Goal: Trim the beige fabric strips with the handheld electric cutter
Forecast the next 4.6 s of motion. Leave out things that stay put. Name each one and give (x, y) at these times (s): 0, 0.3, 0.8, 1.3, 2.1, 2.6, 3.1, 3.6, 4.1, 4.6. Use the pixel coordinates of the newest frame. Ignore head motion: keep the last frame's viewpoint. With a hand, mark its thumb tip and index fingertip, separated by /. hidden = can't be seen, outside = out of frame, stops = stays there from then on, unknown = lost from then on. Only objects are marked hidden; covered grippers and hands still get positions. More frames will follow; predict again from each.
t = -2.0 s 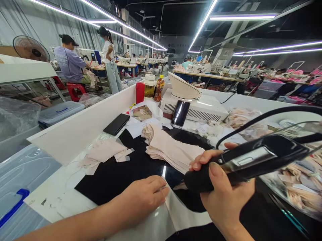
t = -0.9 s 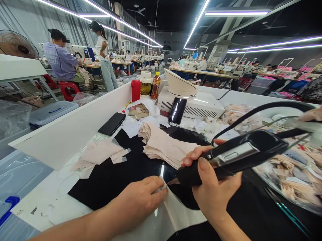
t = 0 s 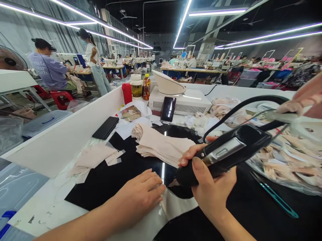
black handheld electric cutter: (224, 153) (223, 155) (216, 157) (231, 164) (291, 188) (291, 188) (302, 198) (288, 192) (268, 183) (256, 178)
beige fabric piece: (156, 216) (155, 215) (153, 218) (153, 220) (142, 206) (142, 206) (141, 206) (140, 206) (140, 205) (139, 201)
left hand: (163, 194)/(167, 191) (162, 197)/(166, 196) (158, 196)/(168, 197) (154, 199)/(168, 197) (173, 207)/(179, 205) (169, 209)/(183, 207) (169, 213)/(184, 207) (172, 216)/(184, 208) (174, 214)/(183, 209) (175, 216)/(181, 210)
right hand: (190, 154)/(208, 141) (184, 157)/(204, 144) (182, 158)/(201, 145) (189, 161)/(208, 149) (227, 179)/(248, 164) (226, 179)/(245, 161) (234, 194)/(249, 170) (226, 185)/(242, 166) (207, 175)/(228, 161) (195, 168)/(218, 161)

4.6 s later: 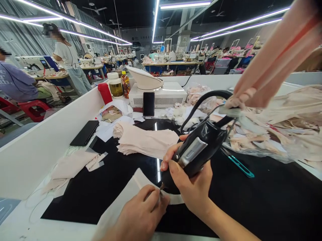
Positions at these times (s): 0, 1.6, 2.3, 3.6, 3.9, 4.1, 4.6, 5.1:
black handheld electric cutter: (194, 154) (217, 166) stops
beige fabric piece: (126, 199) (152, 163) (145, 142) (144, 145) stops
beige fabric piece: hidden hidden hidden (109, 196) (121, 205) (132, 201) (131, 211) (129, 223)
left hand: (161, 203)/(167, 197) (152, 142)/(151, 142) (117, 134)/(115, 131) (114, 164)/(117, 174) (126, 174)/(132, 194) (135, 189)/(142, 185) unknown

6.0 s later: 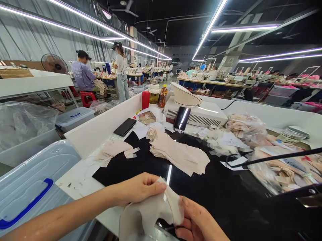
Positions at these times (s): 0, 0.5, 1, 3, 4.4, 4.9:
black handheld electric cutter: (297, 208) (297, 208) (297, 208) (295, 175) (243, 192) (238, 191)
beige fabric piece: (150, 211) (150, 208) (170, 227) (152, 182) stops
left hand: (171, 187)/(163, 200) (170, 175)/(158, 189) (187, 223)/(166, 226) (176, 213)/(176, 224) (183, 218)/(180, 221) (182, 215)/(178, 210)
right hand: (179, 195)/(170, 203) (173, 220)/(176, 231) unknown

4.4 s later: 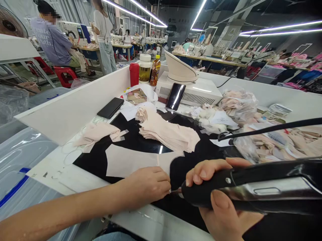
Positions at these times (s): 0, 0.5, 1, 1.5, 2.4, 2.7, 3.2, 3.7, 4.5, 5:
black handheld electric cutter: (262, 187) (259, 187) (256, 187) (255, 188) (259, 184) (259, 182) (259, 182) (257, 184) (265, 181) (279, 155)
left hand: (170, 191)/(168, 193) (169, 188)/(167, 185) (167, 186)/(171, 192) (168, 191)/(170, 192) (168, 192)/(170, 194) (167, 193)/(172, 194) (167, 193)/(171, 193) (167, 194)/(172, 193) (163, 192)/(169, 186) (164, 209)/(170, 204)
right hand: (214, 184)/(229, 162) (215, 185)/(231, 163) (215, 183)/(230, 162) (215, 185)/(229, 164) (219, 182)/(235, 163) (215, 176)/(231, 160) (211, 174)/(227, 161) (211, 180)/(227, 161) (212, 178)/(236, 156) (227, 147)/(251, 143)

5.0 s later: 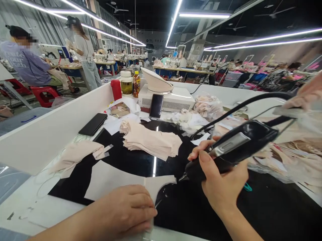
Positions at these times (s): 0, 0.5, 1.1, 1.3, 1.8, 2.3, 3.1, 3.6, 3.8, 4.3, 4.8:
black handheld electric cutter: (231, 149) (218, 148) (218, 149) (219, 148) (219, 147) (219, 148) (222, 153) (225, 153) (228, 153) stops
beige fabric piece: (123, 182) (117, 183) (115, 183) (116, 183) (115, 183) (115, 183) (115, 183) (118, 183) stops
left hand: (154, 224)/(160, 217) (169, 190)/(172, 184) (166, 190)/(170, 179) (166, 191)/(170, 179) (167, 192)/(171, 179) (167, 191)/(170, 180) (168, 191)/(171, 180) (165, 192)/(167, 183) (164, 192)/(165, 186) (164, 191)/(167, 189) (163, 190)/(168, 190)
right hand: (196, 148)/(214, 141) (189, 149)/(204, 143) (189, 150)/(202, 146) (190, 148)/(203, 143) (190, 148)/(203, 143) (190, 149)/(203, 145) (193, 154)/(207, 145) (194, 153)/(209, 146) (195, 154)/(210, 147) (197, 153)/(213, 147) (197, 152)/(213, 146)

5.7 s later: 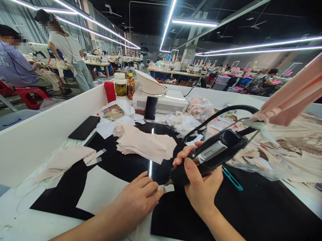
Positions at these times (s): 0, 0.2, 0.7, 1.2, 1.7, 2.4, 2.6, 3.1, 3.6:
black handheld electric cutter: (210, 155) (209, 156) (217, 156) (217, 162) (225, 161) (226, 166) (234, 171) (243, 184) (242, 184)
beige fabric piece: (112, 191) (112, 191) (112, 191) (111, 192) (112, 192) (114, 191) (117, 190) (120, 187) (122, 187)
left hand: (158, 195)/(163, 194) (158, 195)/(163, 194) (158, 194)/(163, 195) (156, 195)/(162, 194) (157, 195)/(162, 195) (139, 198)/(155, 190) (136, 198)/(153, 189) (134, 199)/(153, 193) (151, 197)/(165, 190)
right hand: (183, 156)/(196, 147) (181, 157)/(194, 148) (188, 156)/(201, 148) (191, 162)/(201, 151) (195, 160)/(207, 151) (193, 163)/(207, 154) (196, 169)/(211, 160) (199, 178)/(219, 169) (199, 177)/(219, 169)

